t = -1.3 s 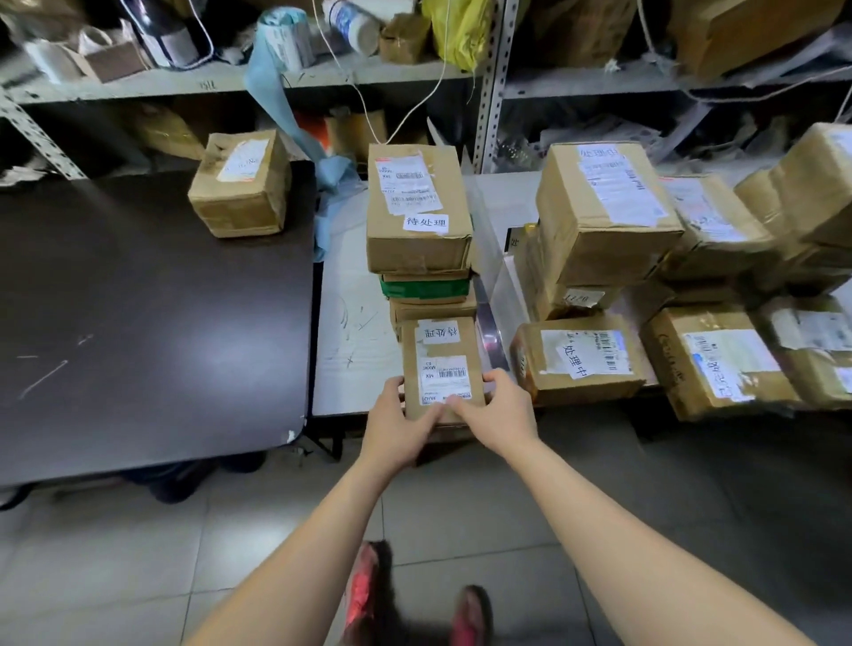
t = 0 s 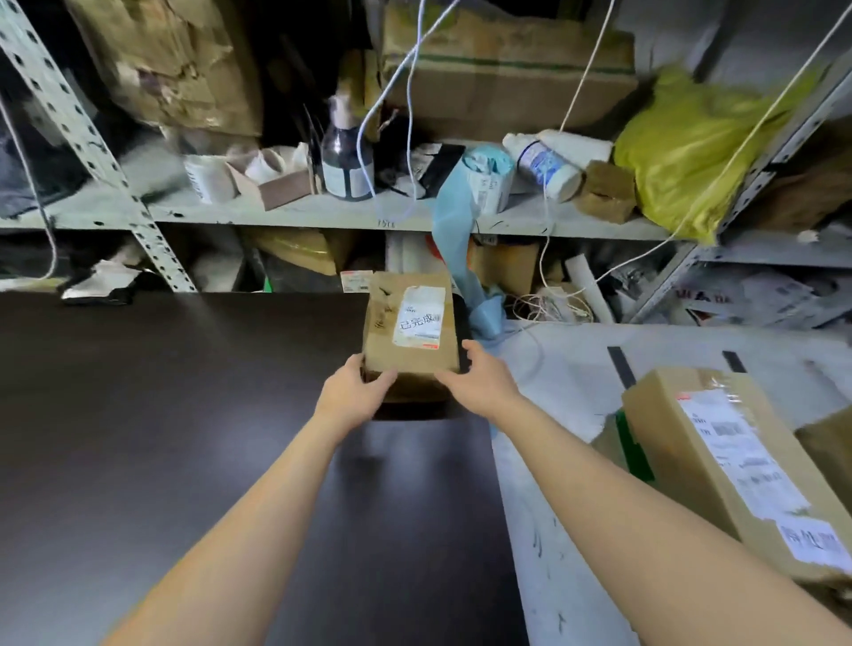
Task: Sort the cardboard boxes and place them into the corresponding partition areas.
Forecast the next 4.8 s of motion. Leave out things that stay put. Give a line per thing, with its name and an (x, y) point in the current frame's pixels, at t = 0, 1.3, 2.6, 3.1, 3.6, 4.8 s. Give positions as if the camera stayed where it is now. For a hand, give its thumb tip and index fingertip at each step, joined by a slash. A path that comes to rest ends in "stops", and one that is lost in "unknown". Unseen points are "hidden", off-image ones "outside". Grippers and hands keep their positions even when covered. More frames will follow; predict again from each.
worn cardboard box with torn top and white label marked 已完成: (411, 333) hidden outside outside outside outside
left hand: (395, 369)/(372, 359) outside outside outside outside outside
right hand: (438, 369)/(461, 343) outside outside outside outside outside

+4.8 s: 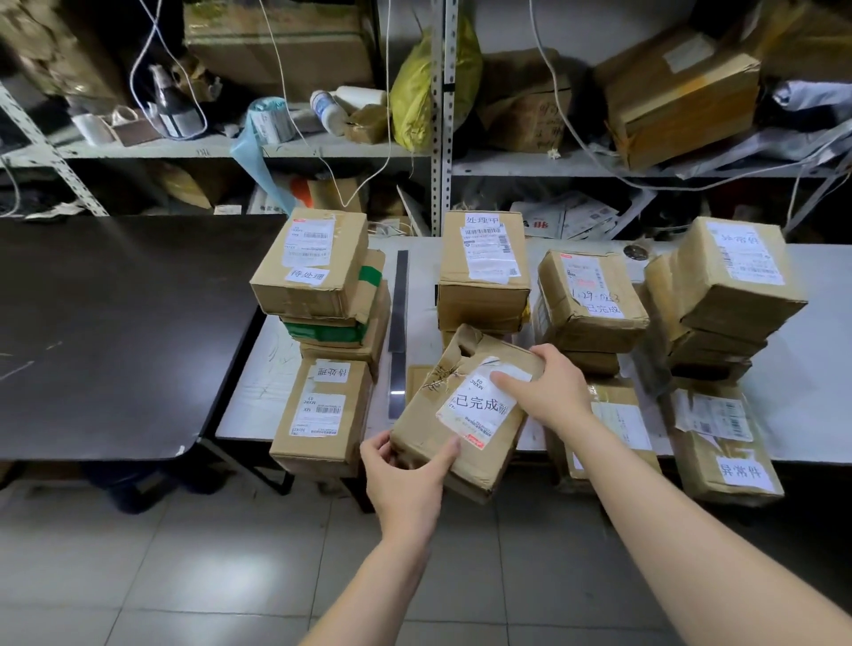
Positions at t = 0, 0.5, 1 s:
worn cardboard box with torn top and white label marked 已完成: (467, 410) (487, 407) (484, 381)
left hand: (460, 446)/(402, 432) (467, 412)/(404, 365) (453, 382)/(417, 332)
right hand: (492, 371)/(529, 348) (528, 377)/(560, 380) (520, 379)/(560, 380)

